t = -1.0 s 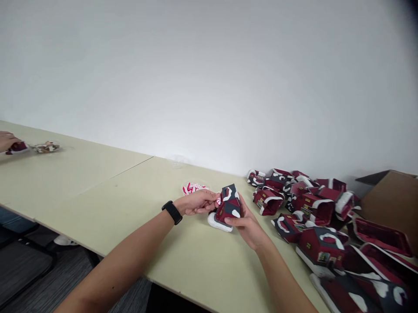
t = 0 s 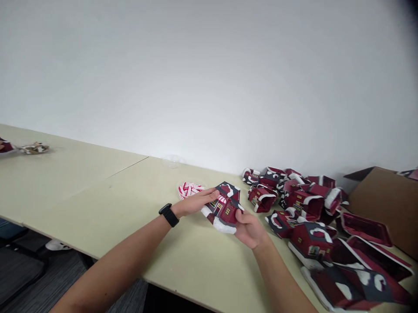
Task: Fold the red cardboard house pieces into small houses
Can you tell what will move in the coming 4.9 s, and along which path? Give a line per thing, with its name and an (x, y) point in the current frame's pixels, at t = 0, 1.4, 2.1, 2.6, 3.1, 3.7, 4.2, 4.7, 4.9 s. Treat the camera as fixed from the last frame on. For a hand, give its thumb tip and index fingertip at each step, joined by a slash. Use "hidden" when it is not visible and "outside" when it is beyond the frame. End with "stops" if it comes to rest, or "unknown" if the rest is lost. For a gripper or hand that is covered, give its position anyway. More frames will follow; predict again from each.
red cardboard house: (223, 208) (105, 182) (71, 146) hidden hidden hidden hidden hidden hidden
red cardboard house: (262, 199) (262, 199) (262, 199) (252, 197) (237, 198) (231, 196) (221, 201) stops
red and white striped awning piece: (221, 199) (100, 182) hidden hidden hidden hidden hidden hidden hidden
left hand: (220, 191)/(226, 193) (96, 186)/(70, 179) (275, 201)/(274, 187) (268, 192)/(265, 187) (243, 193)/(266, 192) (192, 184)/(189, 186) (220, 191)/(218, 190) stops
right hand: (235, 209)/(222, 203) (241, 193)/(234, 189) (235, 200)/(234, 197) (236, 201)/(236, 198) (250, 189)/(239, 191) (241, 190)/(234, 192) (231, 194)/(218, 195) (231, 195)/(216, 196) (230, 196)/(215, 198)

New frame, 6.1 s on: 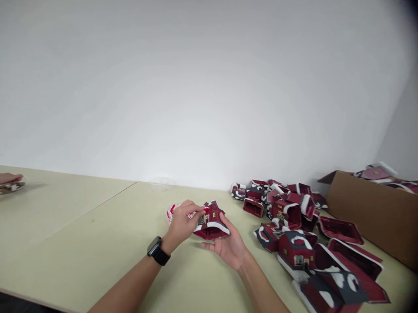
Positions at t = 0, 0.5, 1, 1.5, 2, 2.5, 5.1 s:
red and white striped awning piece: (206, 210) (206, 210) (206, 211) (208, 208) (207, 219) (208, 219) hidden
left hand: (203, 211)/(206, 213) (204, 210)/(206, 212) (205, 212)/(206, 212) (203, 207)/(205, 201) (210, 219)/(207, 203) (212, 222)/(207, 203) (306, 248)/(291, 232)
right hand: (219, 213)/(205, 218) (219, 213)/(205, 216) (219, 213)/(205, 215) (221, 213)/(206, 215) (212, 217)/(210, 212) (212, 217)/(212, 211) unknown

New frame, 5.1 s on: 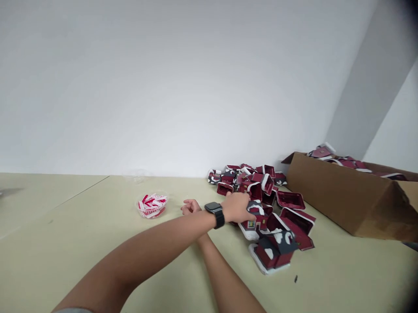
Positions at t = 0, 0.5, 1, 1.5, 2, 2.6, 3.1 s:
red cardboard house: (252, 220) (182, 199) (184, 201) (181, 204) (181, 205) (178, 205) (175, 206)
left hand: (258, 219)/(248, 207) (178, 182)/(181, 183) (157, 198)/(160, 200) (175, 198)/(174, 201) (174, 197)/(175, 199) (175, 197)/(175, 200) (175, 196)/(179, 196)

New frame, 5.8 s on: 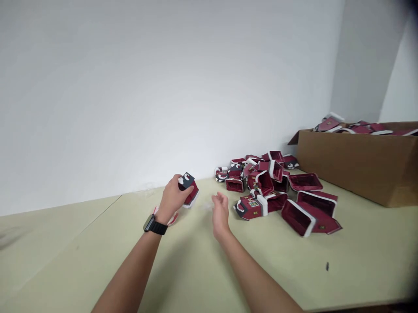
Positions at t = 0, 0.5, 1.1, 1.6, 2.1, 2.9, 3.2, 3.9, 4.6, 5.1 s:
red cardboard house: (187, 190) (194, 203) (187, 205) (183, 207) (181, 207) (181, 208) (181, 207) (172, 208) (180, 214) (139, 262)
red and white striped awning piece: hidden hidden (155, 198) (166, 201) (174, 202) (174, 201) (173, 203) (173, 200) (180, 210) (130, 263)
left hand: (195, 186)/(188, 178) (169, 207)/(169, 206) (168, 196)/(171, 199) (182, 198)/(188, 200) (187, 200)/(189, 197) (187, 200)/(190, 198) (181, 202)/(190, 197) (182, 197)/(189, 197) (195, 206)/(193, 198) (164, 250)/(160, 232)
right hand: (210, 196)/(214, 192) (200, 197)/(208, 197) (202, 197)/(200, 200) (205, 195)/(193, 201) (201, 197)/(190, 203) (201, 198)/(190, 203) (201, 197)/(191, 202) (199, 197)/(195, 200) (194, 205)/(199, 200) (206, 194)/(201, 196)

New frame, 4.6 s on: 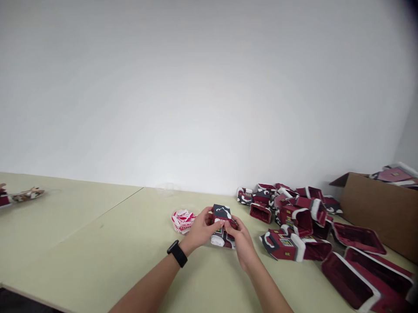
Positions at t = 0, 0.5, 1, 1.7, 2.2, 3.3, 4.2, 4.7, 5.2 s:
red cardboard house: (222, 226) (202, 269) (66, 212) (48, 205) stops
red cardboard house: (295, 221) (295, 221) (295, 221) (295, 221) (295, 221) (284, 213) (223, 217) stops
red and white striped awning piece: (220, 222) (194, 261) (62, 214) hidden hidden hidden (37, 205) stops
left hand: (225, 221)/(220, 211) (194, 258)/(188, 237) (90, 214)/(77, 212) (192, 216)/(195, 219) (195, 215)/(196, 219) (195, 206)/(196, 210) (219, 216)/(214, 215) (218, 215)/(218, 219) (217, 215)/(216, 220)
right hand: (224, 219)/(226, 215) (238, 212)/(228, 212) (233, 215)/(228, 214) (227, 217)/(224, 218) (228, 215)/(230, 208) (284, 212)/(277, 207) (225, 220)/(238, 219) stops

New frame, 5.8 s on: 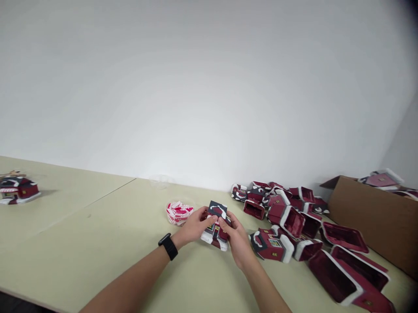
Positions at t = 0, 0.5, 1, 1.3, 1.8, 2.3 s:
red cardboard house: (217, 225) (218, 227) (220, 247) (151, 255) (55, 179) (55, 179)
red and white striped awning piece: (214, 220) (214, 222) (211, 243) (146, 250) hidden hidden
left hand: (217, 216)/(217, 215) (218, 220)/(212, 218) (215, 246)/(210, 227) (153, 246)/(150, 235) (89, 215)/(85, 212) (185, 206)/(182, 216)
right hand: (220, 216)/(221, 209) (218, 219)/(218, 211) (242, 206)/(226, 205) (239, 207)/(224, 209) (232, 210)/(219, 215) (238, 216)/(237, 211)

